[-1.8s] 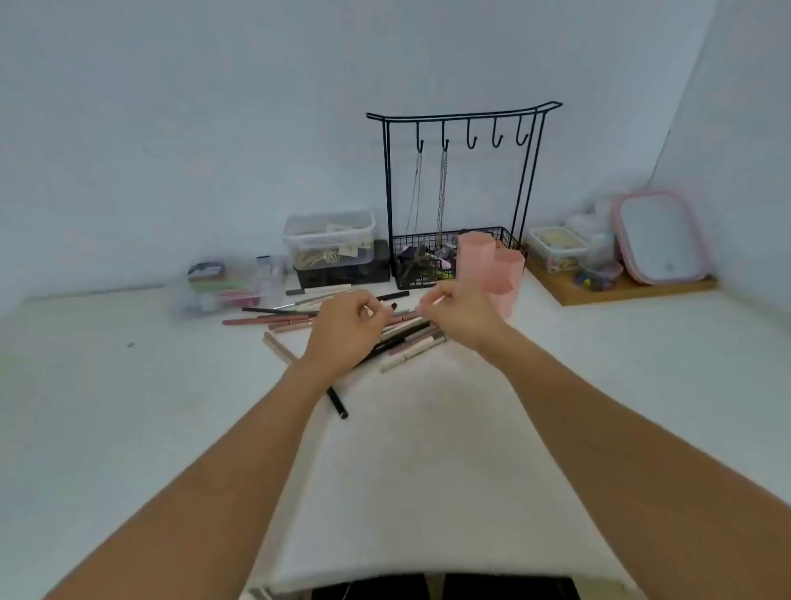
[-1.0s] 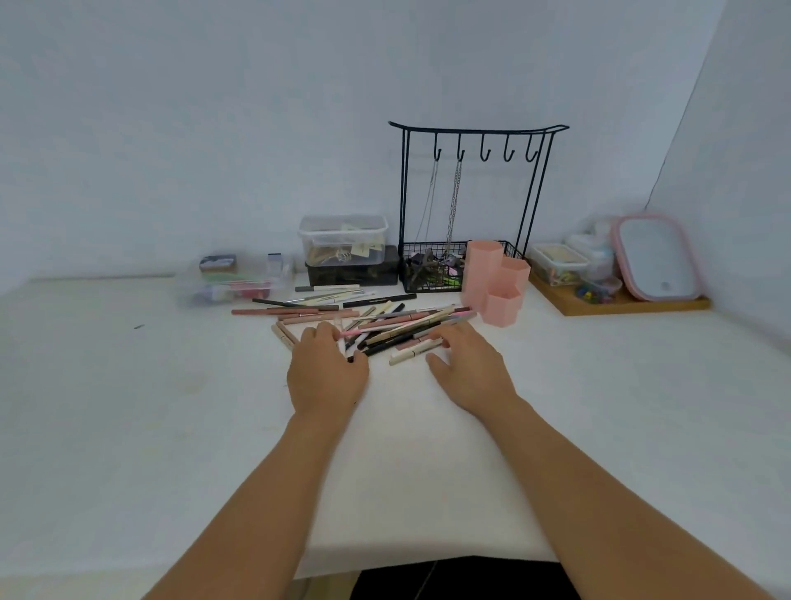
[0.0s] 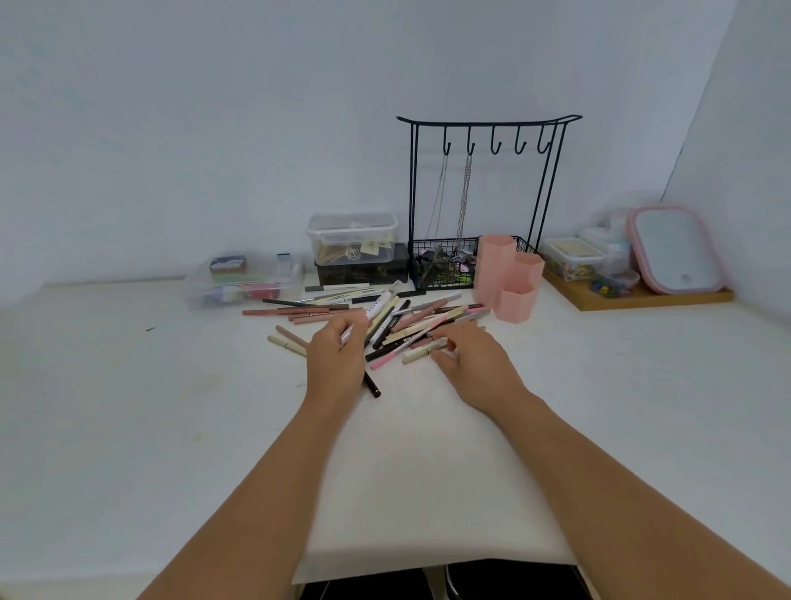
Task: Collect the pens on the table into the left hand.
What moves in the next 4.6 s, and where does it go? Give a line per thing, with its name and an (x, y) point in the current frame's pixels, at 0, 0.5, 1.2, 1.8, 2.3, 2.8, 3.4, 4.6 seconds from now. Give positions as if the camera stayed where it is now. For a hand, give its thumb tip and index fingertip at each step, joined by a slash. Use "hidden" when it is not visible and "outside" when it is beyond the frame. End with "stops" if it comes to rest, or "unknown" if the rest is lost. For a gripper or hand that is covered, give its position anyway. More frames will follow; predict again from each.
bunch of assorted pens: hidden hidden hidden hidden (397, 337) (363, 316) (355, 311) (385, 327)
white marker with black lettering: (366, 317) (353, 317) (364, 319) (372, 320) (396, 333) hidden hidden hidden
cream pen: (425, 351) (425, 351) (431, 351) (444, 302) (414, 330) hidden hidden hidden
dusty rose pen: hidden hidden hidden hidden hidden (432, 346) (434, 350) (410, 322)
left hand: (361, 317)/(373, 320) (352, 307)/(359, 316) (376, 337)/(381, 335) (401, 345)/(389, 337) (409, 348)/(406, 339) (372, 317)/(375, 319) (366, 319)/(371, 317) (414, 357)/(406, 327)
right hand: (434, 349)/(431, 331) (433, 347)/(431, 342) (435, 348)/(438, 350) (433, 309)/(435, 304) (395, 346)/(395, 350) (445, 352)/(447, 346) (446, 343)/(450, 348) (408, 327)/(405, 323)

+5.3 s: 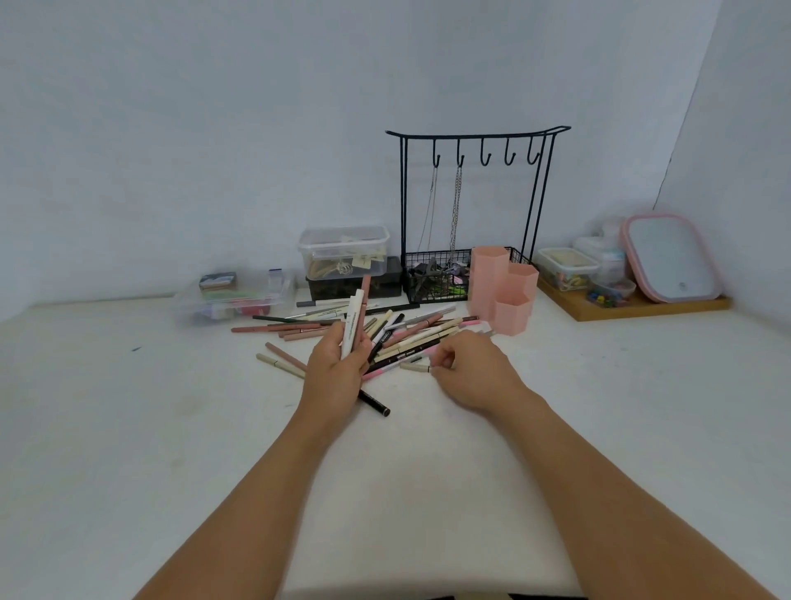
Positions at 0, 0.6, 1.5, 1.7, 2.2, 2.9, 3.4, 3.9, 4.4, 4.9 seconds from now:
bunch of assorted pens: (353, 325) (344, 322) (367, 331) (340, 319) (288, 311) (322, 320) (319, 322) (324, 322) (358, 337) (331, 326)
slim beige pen: (420, 367) (404, 336) (375, 319) hidden hidden hidden hidden hidden hidden hidden
black pen with gold cap: (372, 402) (372, 402) (372, 402) (372, 402) (347, 362) (318, 331) hidden hidden hidden hidden
gray pen: hidden hidden hidden hidden (463, 348) (463, 348) (453, 353) (450, 350) (373, 327) hidden
left hand: (365, 338)/(368, 339) (363, 325)/(365, 332) (392, 338)/(386, 349) (361, 318)/(366, 341) (309, 308)/(308, 329) (356, 325)/(349, 359) (352, 326)/(345, 342) (354, 324)/(348, 347) (398, 373)/(372, 373) (360, 329)/(352, 351)
right hand: (438, 365)/(432, 370) (411, 340)/(402, 344) (387, 326)/(382, 328) (405, 344)/(407, 347) (384, 377)/(392, 387) (342, 378)/(346, 382) (460, 360)/(454, 352) (450, 349)/(448, 350) (382, 312)/(378, 314) (429, 313)/(424, 305)

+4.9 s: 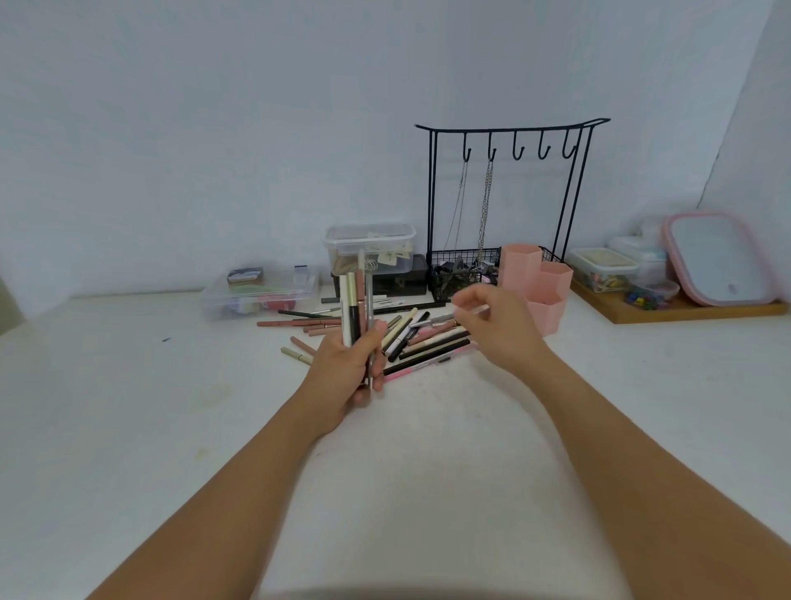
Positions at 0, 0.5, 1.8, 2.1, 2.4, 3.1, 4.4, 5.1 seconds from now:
bunch of assorted pens: (357, 319) (348, 318) (362, 316) (291, 307) (294, 319) (327, 315) (345, 315) (359, 321)
pink and silver pen: (428, 362) (428, 362) (428, 362) (428, 362) (409, 367) (428, 312) (353, 294) hidden
black pen with white lettering: (426, 356) (426, 356) (426, 356) (426, 356) (426, 356) (426, 356) (423, 359) (402, 320)
left hand: (387, 323)/(378, 346) (384, 323)/(378, 343) (394, 328)/(382, 344) (316, 304)/(318, 328) (310, 327)/(309, 340) (357, 317)/(352, 340) (382, 319)/(371, 336) (395, 319)/(386, 347)
right hand: (457, 310)/(452, 302) (481, 352)/(475, 350) (403, 328)/(398, 329) (432, 357)/(424, 350) (431, 362)/(425, 361) (437, 315)/(434, 320) (436, 356)/(432, 355) (405, 322)/(403, 324)

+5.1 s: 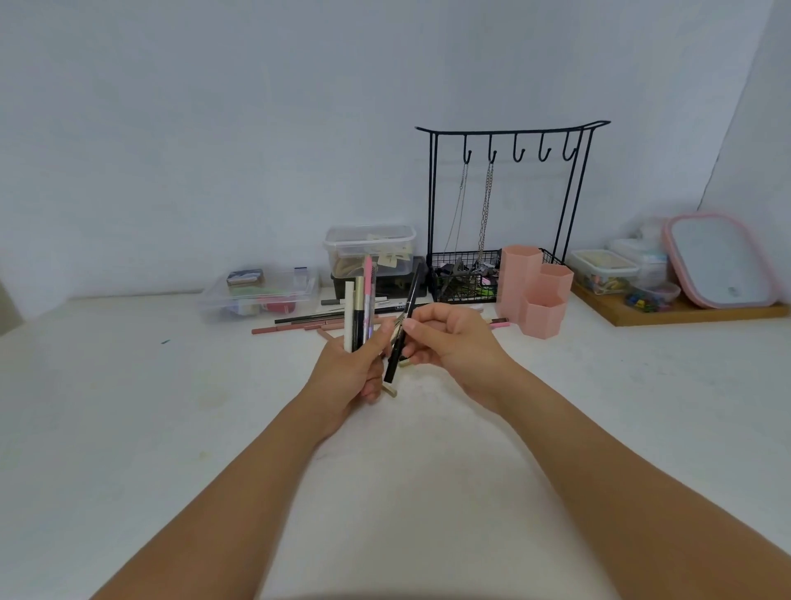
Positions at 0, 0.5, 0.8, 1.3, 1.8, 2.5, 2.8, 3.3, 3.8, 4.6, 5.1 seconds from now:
bunch of assorted pens: (360, 323) (375, 332) (354, 322) (356, 321) (356, 322) (379, 331) (366, 328) (366, 326) (357, 327) stops
white pen with gold cap: hidden hidden (435, 340) (433, 345) (435, 300) (399, 312) hidden hidden hidden hidden hidden
gold pen: hidden hidden (428, 357) (428, 357) (428, 357) (428, 357) (428, 357) (428, 359) (404, 315) (370, 319) hidden
left hand: (396, 322)/(387, 350) (407, 355)/(395, 368) (390, 334)/(384, 355) (390, 324)/(378, 348) (393, 323)/(384, 353) (413, 357)/(402, 360) (400, 341)/(384, 362) (403, 339)/(382, 361) (408, 336)/(388, 354) (401, 341)/(381, 360) (394, 335)/(376, 351)
right hand: (406, 325)/(403, 326) (390, 341)/(391, 342) (462, 342)/(445, 327) (449, 350)/(447, 340) (436, 294)/(435, 289) (397, 323)/(395, 311) (445, 341)/(443, 334) (459, 356)/(455, 359) (405, 317)/(403, 320) (457, 340)/(455, 334) (462, 351)/(459, 352)

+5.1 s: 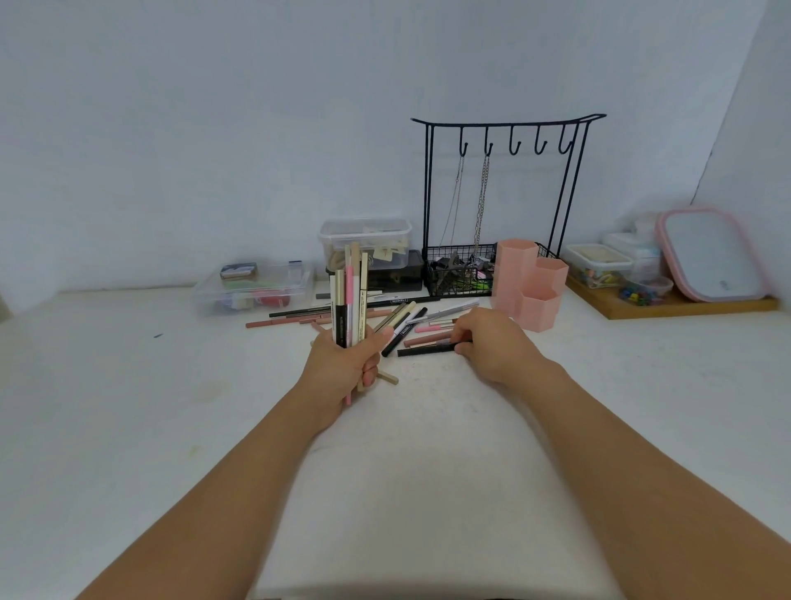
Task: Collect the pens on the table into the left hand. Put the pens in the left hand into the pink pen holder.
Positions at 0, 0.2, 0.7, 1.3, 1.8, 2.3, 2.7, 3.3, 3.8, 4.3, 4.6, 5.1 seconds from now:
pink pen holder: (529, 283) (529, 283) (529, 283) (529, 283) (529, 283) (529, 283) (529, 283) (529, 283) (538, 289) (553, 305) stops
bunch of assorted pens: (350, 315) (351, 315) (409, 306) (484, 309) (448, 300) (406, 288) (407, 288) (424, 293) (432, 296) (481, 312) (486, 314) (650, 239)
black pen: (430, 350) (442, 302) (430, 304) hidden hidden hidden hidden hidden hidden hidden hidden hidden
slim lilac pen: hidden (437, 344) (437, 344) (437, 344) (437, 344) (461, 344) (486, 279) (432, 300) hidden hidden hidden hidden
left hand: (390, 328)/(372, 345) (393, 325)/(374, 344) (458, 351)/(436, 343) (485, 347)/(484, 315) (484, 314)/(465, 336) (440, 293)/(422, 319) (445, 291)/(437, 302) (455, 299)/(448, 326) (468, 305)/(461, 329) (485, 346)/(480, 334) (495, 368)/(493, 353) (459, 348)/(466, 315)
right hand: (458, 345)/(455, 345) (450, 314)/(450, 314) (426, 320)/(425, 317) (447, 293)/(446, 309) (499, 243)/(462, 284) (480, 342)/(480, 336) (494, 305)/(491, 307) (490, 303)/(488, 299) (545, 317)/(540, 322) (437, 315)/(449, 308) (452, 313)/(460, 319) (622, 207)/(622, 218)

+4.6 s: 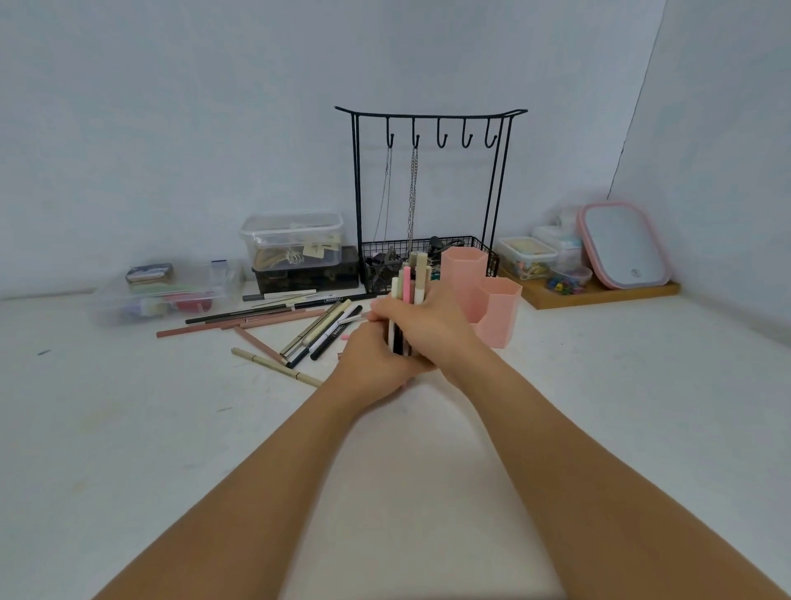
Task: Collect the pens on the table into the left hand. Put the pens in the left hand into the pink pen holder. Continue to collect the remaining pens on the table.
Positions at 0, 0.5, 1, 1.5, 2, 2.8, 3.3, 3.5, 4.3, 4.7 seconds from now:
bunch of assorted pens: (407, 312) (559, 230) (530, 248) (502, 258) stops
dusty rose pen: (402, 334) (402, 334) (402, 334) (402, 334) (395, 351) (262, 260) (200, 292) (231, 295) (226, 294) (207, 295)
pink and silver pen: (411, 333) (411, 333) (411, 333) (411, 333) (411, 333) (411, 333) (338, 335) (323, 313) (237, 288) (217, 289)
brown pen with silver cap: (411, 327) (411, 327) (411, 327) (411, 327) (411, 327) (411, 327) (411, 327) (411, 327) (411, 327) (369, 340)
left hand: (425, 365)/(422, 350) (389, 346)/(396, 312) (389, 341)/(397, 321) (397, 347)/(399, 331) (374, 348)/(381, 350) (312, 278)/(302, 301) (280, 308)/(285, 329) (301, 303)/(330, 314) (307, 301)/(284, 329) (292, 303)/(272, 328)
right hand: (377, 311)/(387, 317) (538, 199)/(538, 210) (508, 234)/(510, 243) (478, 255)/(488, 263) (463, 301)/(487, 266) (377, 339)/(375, 330) (380, 330)/(376, 338) (363, 302)/(360, 305) (372, 320)/(376, 311) (405, 336)/(399, 337)

